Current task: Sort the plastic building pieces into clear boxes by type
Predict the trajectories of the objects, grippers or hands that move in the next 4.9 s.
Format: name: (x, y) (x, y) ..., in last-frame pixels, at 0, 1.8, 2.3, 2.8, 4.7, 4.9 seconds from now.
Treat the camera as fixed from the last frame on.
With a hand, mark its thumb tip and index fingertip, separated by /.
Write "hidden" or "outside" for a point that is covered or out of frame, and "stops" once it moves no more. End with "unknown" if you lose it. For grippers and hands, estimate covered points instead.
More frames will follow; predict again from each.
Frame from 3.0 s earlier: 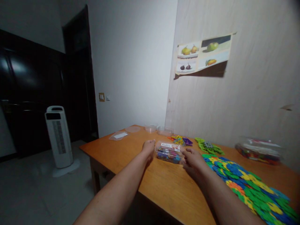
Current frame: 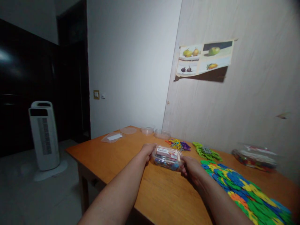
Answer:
clear lid with printed label: (168, 153) hidden hidden (264, 167) stops
clear box of colorful pieces: (167, 160) hidden hidden (265, 173) stops

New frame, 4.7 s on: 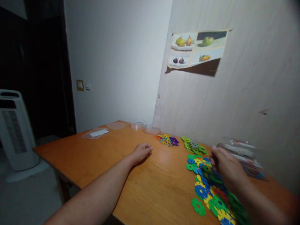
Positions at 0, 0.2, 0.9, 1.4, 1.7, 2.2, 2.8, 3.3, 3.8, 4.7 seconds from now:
clear rectangular box: (153, 129) (153, 129) (153, 129) (153, 129) (154, 130) (153, 130) (149, 133) (145, 144) (152, 156) (156, 157)
clear rectangular box: hidden hidden hidden hidden hidden hidden hidden (145, 145) (152, 158) (155, 160)
left hand: (154, 149)/(151, 151) (153, 149)/(151, 150) (151, 147)/(150, 149) (149, 135)/(149, 137) (149, 131)/(150, 130) (149, 134)/(150, 131) (146, 134)/(146, 134) (142, 148)/(140, 150) (148, 161)/(147, 165) (150, 153)/(150, 155)

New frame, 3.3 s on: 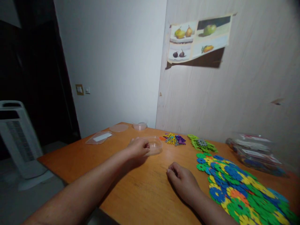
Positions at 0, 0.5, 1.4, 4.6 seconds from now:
clear rectangular box: (151, 145) (160, 158) (164, 158) (133, 151)
clear rectangular box: (151, 146) (160, 160) (163, 162) (118, 141)
left hand: (149, 151)/(147, 152) (157, 165)/(156, 169) (158, 156)/(158, 158) (173, 135)/(171, 137)
right hand: (170, 171)/(171, 176) (170, 167)/(170, 156) (170, 165)/(172, 155) (174, 136)/(172, 138)

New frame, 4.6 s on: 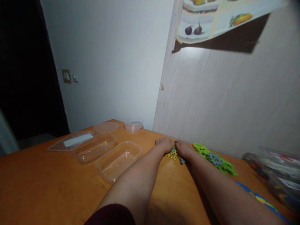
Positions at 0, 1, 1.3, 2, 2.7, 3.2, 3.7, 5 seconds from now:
clear rectangular box: (119, 161) (119, 155) (127, 150) (134, 152) (137, 156) (141, 159) (142, 161) (139, 166)
pile of multicolored triangular pieces: (175, 154) outside outside stops
dark purple triangular piece: hidden hidden hidden hidden hidden hidden outside (146, 170)
left hand: (174, 142)/(172, 144) (141, 177)/(142, 165) (122, 174)/(126, 168) (117, 166)/(125, 160) (116, 160)/(117, 155) (117, 161)/(120, 158) (121, 155)/(120, 160) (123, 159)/(120, 164)
right hand: (176, 144)/(172, 145) (172, 195)/(166, 189) (190, 203)/(182, 197) (187, 204)/(181, 199) (181, 210)/(178, 210) (183, 212)/(178, 209) outside (155, 161)/(157, 170)

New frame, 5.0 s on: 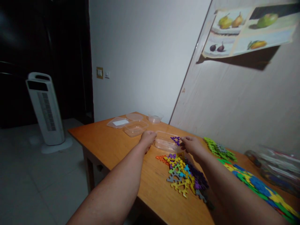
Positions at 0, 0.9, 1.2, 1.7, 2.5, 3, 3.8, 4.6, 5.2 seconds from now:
clear rectangular box: (167, 142) (169, 142) (169, 142) (168, 142) (169, 142) (168, 142) (168, 141) (185, 148) (185, 148)
dark purple triangular piece: (177, 141) (171, 145) (171, 145) (171, 145) (171, 145) (171, 145) hidden hidden hidden
yellow triangular piece: (172, 161) (172, 161) (170, 162) (177, 142) (173, 145) (173, 145) (173, 145) hidden hidden
orange triangular piece: (161, 159) (161, 159) (161, 159) (161, 159) (159, 166) (177, 143) (187, 151) stops
left hand: (158, 135)/(156, 138) (157, 136)/(156, 139) (157, 136)/(156, 138) (157, 136)/(156, 138) (153, 126)/(160, 130) (160, 134)/(159, 131) (162, 145)/(164, 143) (171, 140)/(172, 132) (165, 132)/(168, 132)
right hand: (181, 138)/(182, 144) (177, 164)/(175, 161) (175, 165)/(173, 164) (182, 144)/(184, 150) (166, 172)/(156, 170) (177, 146)/(175, 147) (188, 148)/(186, 147) (199, 155)/(198, 158) (204, 173)/(199, 168)

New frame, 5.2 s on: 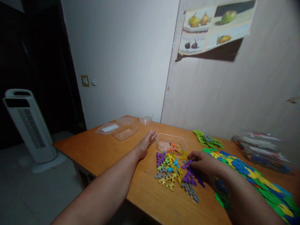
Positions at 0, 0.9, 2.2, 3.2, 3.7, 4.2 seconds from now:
purple triangular piece: (188, 164) (186, 166) (175, 149) stops
gray triangular piece: hidden hidden (187, 160) (189, 160) (195, 150) (170, 145)
left hand: (152, 132)/(157, 131) (151, 131)/(161, 137) (143, 128)/(156, 134) (145, 128)/(157, 134) (147, 128)/(157, 134) (147, 129)/(158, 134)
right hand: (192, 165)/(188, 161) (185, 162)/(192, 164) (190, 147)/(191, 142) (189, 163)/(195, 163) (193, 142)/(196, 149) unknown

